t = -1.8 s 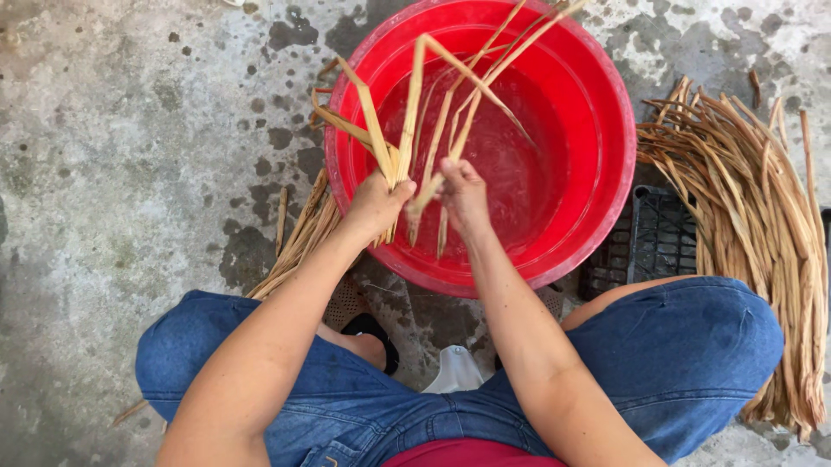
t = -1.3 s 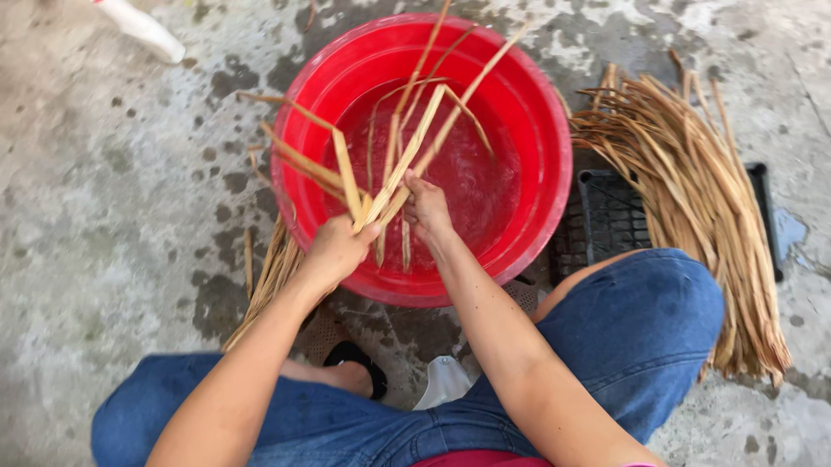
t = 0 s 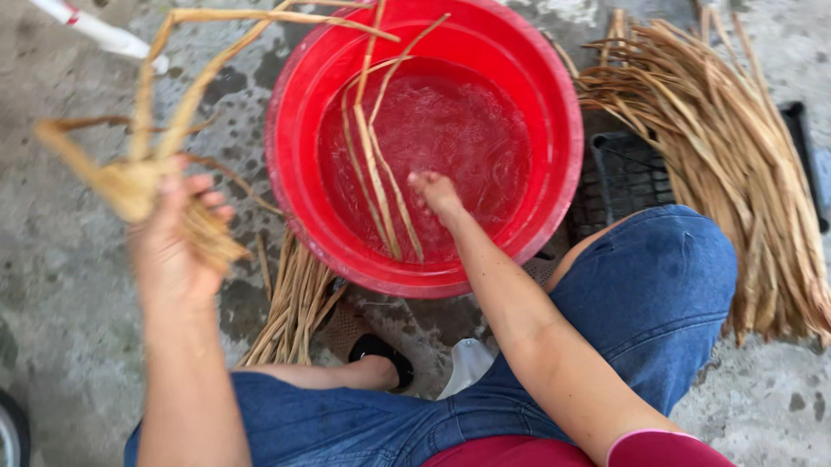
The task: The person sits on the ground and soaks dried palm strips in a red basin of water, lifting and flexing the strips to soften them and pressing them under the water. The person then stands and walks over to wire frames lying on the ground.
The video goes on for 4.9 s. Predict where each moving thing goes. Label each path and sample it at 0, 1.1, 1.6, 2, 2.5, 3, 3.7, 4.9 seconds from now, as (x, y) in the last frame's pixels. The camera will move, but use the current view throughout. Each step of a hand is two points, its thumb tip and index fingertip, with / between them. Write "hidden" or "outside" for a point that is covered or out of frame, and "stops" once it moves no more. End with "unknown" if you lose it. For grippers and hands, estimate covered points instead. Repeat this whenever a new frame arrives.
bunch of dried palm strips: (140, 175) (333, 193) (316, 193) (323, 190) (323, 184) (260, 174) (326, 183) (313, 161)
left hand: (168, 181)/(179, 166) (353, 222)/(356, 229) (334, 228)/(341, 213) (347, 220)/(351, 218) (344, 216)/(352, 220) (283, 190)/(293, 182) (343, 215)/(343, 215) (343, 173)/(346, 182)
right hand: (406, 171)/(414, 172) (445, 123)/(434, 136) (392, 142)/(386, 159) (374, 169)/(373, 172) (345, 196)/(345, 197) (367, 214)/(376, 207) (355, 170)/(350, 187) (359, 183)/(356, 185)

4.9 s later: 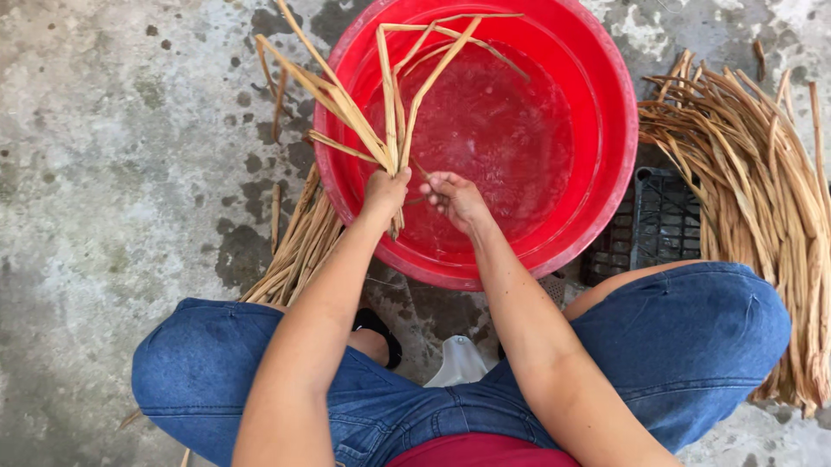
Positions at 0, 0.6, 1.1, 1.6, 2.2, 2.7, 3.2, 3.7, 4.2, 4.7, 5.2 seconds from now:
bunch of dried palm strips: (390, 136) (416, 135) (464, 133) (438, 136) (510, 166) outside (787, 268) hidden hidden hidden hidden
left hand: (416, 156)/(414, 165) (446, 158)/(444, 162) (505, 200)/(503, 199) (481, 158)/(470, 163) (414, 88)/(420, 108) (719, 131)/(699, 85) (379, 82)/(376, 64) (210, 129)/(201, 108) (184, 227)/(168, 208) (281, 286)/(272, 266) (289, 263)/(287, 260)
right hand: (427, 169)/(422, 170) (451, 159)/(449, 157) (462, 155)/(461, 173) (435, 186)/(434, 196) (620, 225)/(625, 218) outside (776, 369)/(817, 355) (806, 208)/outside (508, 177)/(497, 132) (506, 160)/(501, 124) (526, 156)/(520, 122)

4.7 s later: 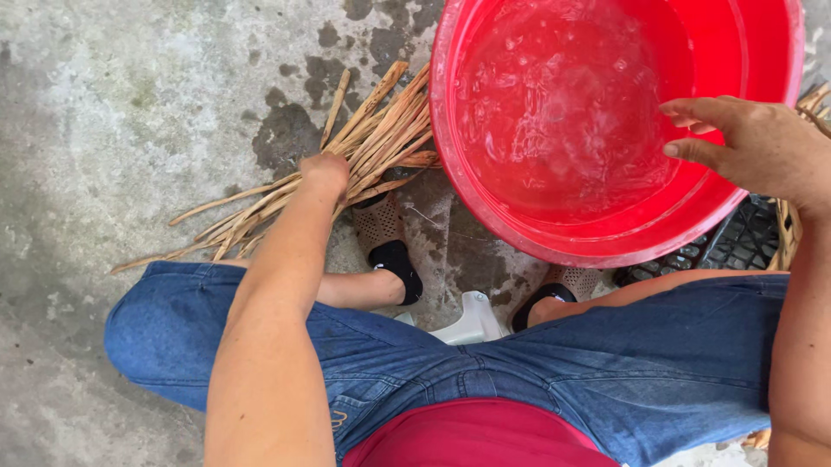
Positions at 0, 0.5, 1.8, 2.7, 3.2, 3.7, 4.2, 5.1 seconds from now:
bunch of dried palm strips: hidden (341, 161) (354, 166) (342, 161) (301, 49) (537, 83) outside (593, 70)
left hand: (343, 193)/(337, 169) (354, 172)/(350, 168) (363, 189)/(353, 179) (355, 175)/(349, 163) (302, 95)/(288, 74) (521, 109)/(541, 86) outside (551, 111)/(562, 71)
right hand: (667, 150)/(673, 108) (692, 155)/(696, 114) (724, 183)/(732, 139) (737, 199)/(742, 151) (745, 206)/(749, 159) (746, 218)/outside (703, 119)/(694, 111) (553, 145)/(565, 121)

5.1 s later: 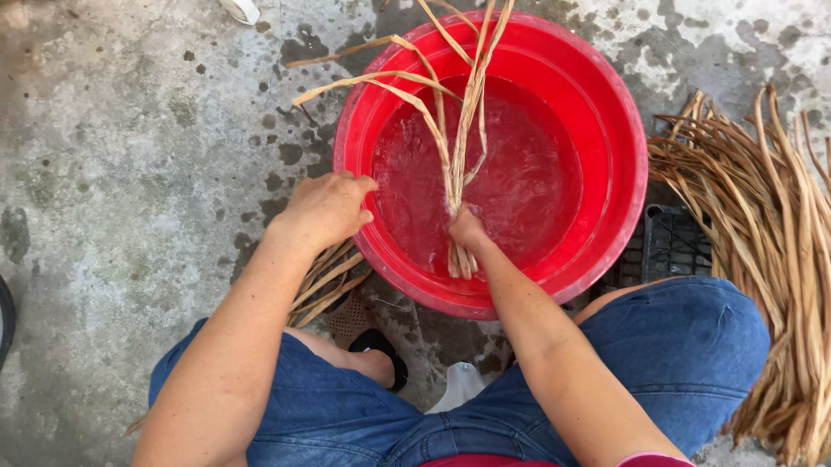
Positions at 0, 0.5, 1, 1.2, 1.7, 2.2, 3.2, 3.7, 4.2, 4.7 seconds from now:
bunch of dried palm strips: (457, 156) (479, 167) (448, 209) (470, 212) (517, 149) (476, 192) (445, 196) (465, 210) (455, 201) (430, 180)
left hand: (368, 217)/(372, 185) (369, 210)/(371, 196) (466, 201)/(421, 187) (507, 191)/(478, 157) (585, 138)/(533, 16) (434, 216)/(423, 183) (457, 203)/(449, 196) (420, 267)/(414, 277) (381, 258)/(377, 261) (281, 216)/(300, 233)
right hand: (449, 221)/(453, 199) (466, 232)/(463, 226) (444, 286)/(447, 270) (459, 293)/(475, 276) (467, 216)/(477, 199) (460, 234)/(479, 225) (460, 189)/(459, 188) (511, 167)/(509, 174) (441, 191)/(422, 206) (613, 155)/(599, 157)

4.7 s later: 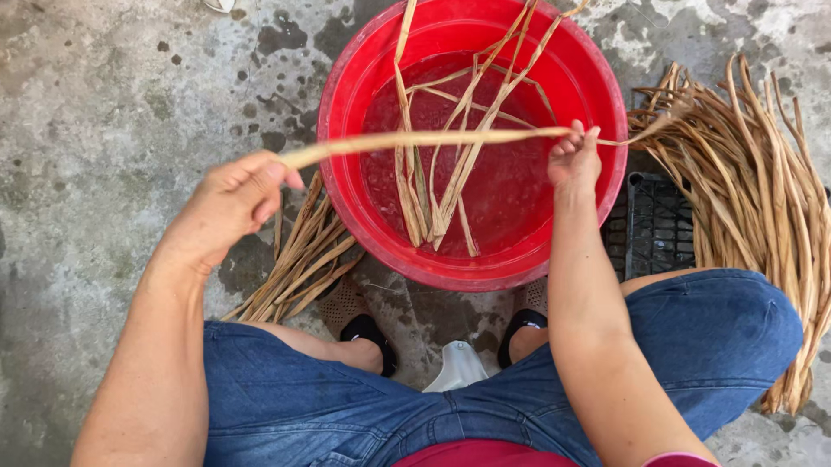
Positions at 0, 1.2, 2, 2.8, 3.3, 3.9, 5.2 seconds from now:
bunch of dried palm strips: (422, 140) (417, 137) (206, 77) (379, 118) (409, 141) (409, 164) (354, 94)
left hand: (281, 169)/(300, 187) (396, 179)/(399, 178) (228, 112)/(246, 97) (386, 168)/(387, 159) (393, 191)/(395, 205) (333, 201)/(334, 222) (368, 145)/(372, 152)
right hand: (595, 115)/(582, 118) (397, 163)/(392, 162) (467, 137)/(462, 147) (400, 168)/(402, 165) (399, 163)/(386, 174) (566, 115)/(553, 120) (454, 183)/(458, 189)

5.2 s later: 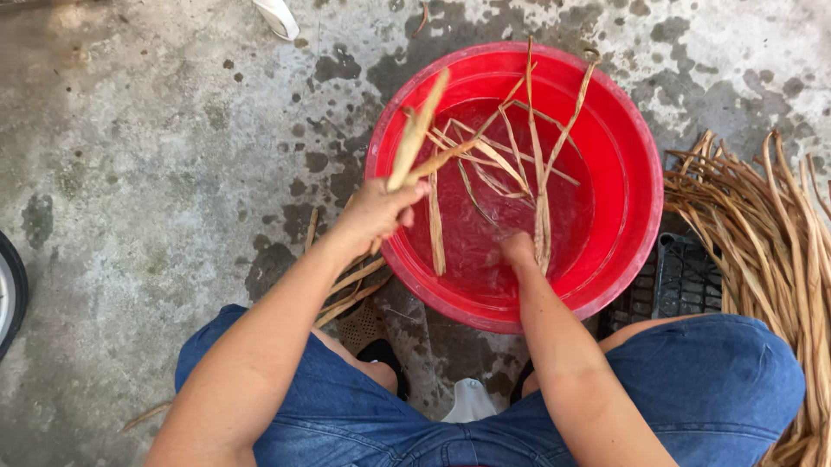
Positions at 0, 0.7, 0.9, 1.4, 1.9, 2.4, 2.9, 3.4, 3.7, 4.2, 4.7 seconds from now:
bunch of dried palm strips: (415, 143) (482, 169) (490, 192) (430, 149) (369, 140) (370, 129) (447, 155) (448, 209) (399, 160) (365, 138) (439, 183)
left hand: (423, 191)/(423, 196) (470, 209)/(466, 199) (473, 236)/(464, 244) (348, 193)/(360, 203) (390, 165)/(380, 176) (389, 157)/(395, 169) (438, 198)/(437, 177) (445, 248)/(431, 254) (355, 202)/(350, 222) (382, 159)/(375, 168) (443, 229)/(446, 211)
right hand: (488, 228)/(492, 234) (475, 188)/(465, 197) (497, 193)/(486, 197) (618, 150)/(612, 152) (421, 209)/(424, 208) (462, 237)/(467, 239) (456, 192)/(453, 190) (513, 190)/(503, 198) (577, 157)/(576, 162) (523, 230)/(545, 237) (479, 238)/(475, 236)

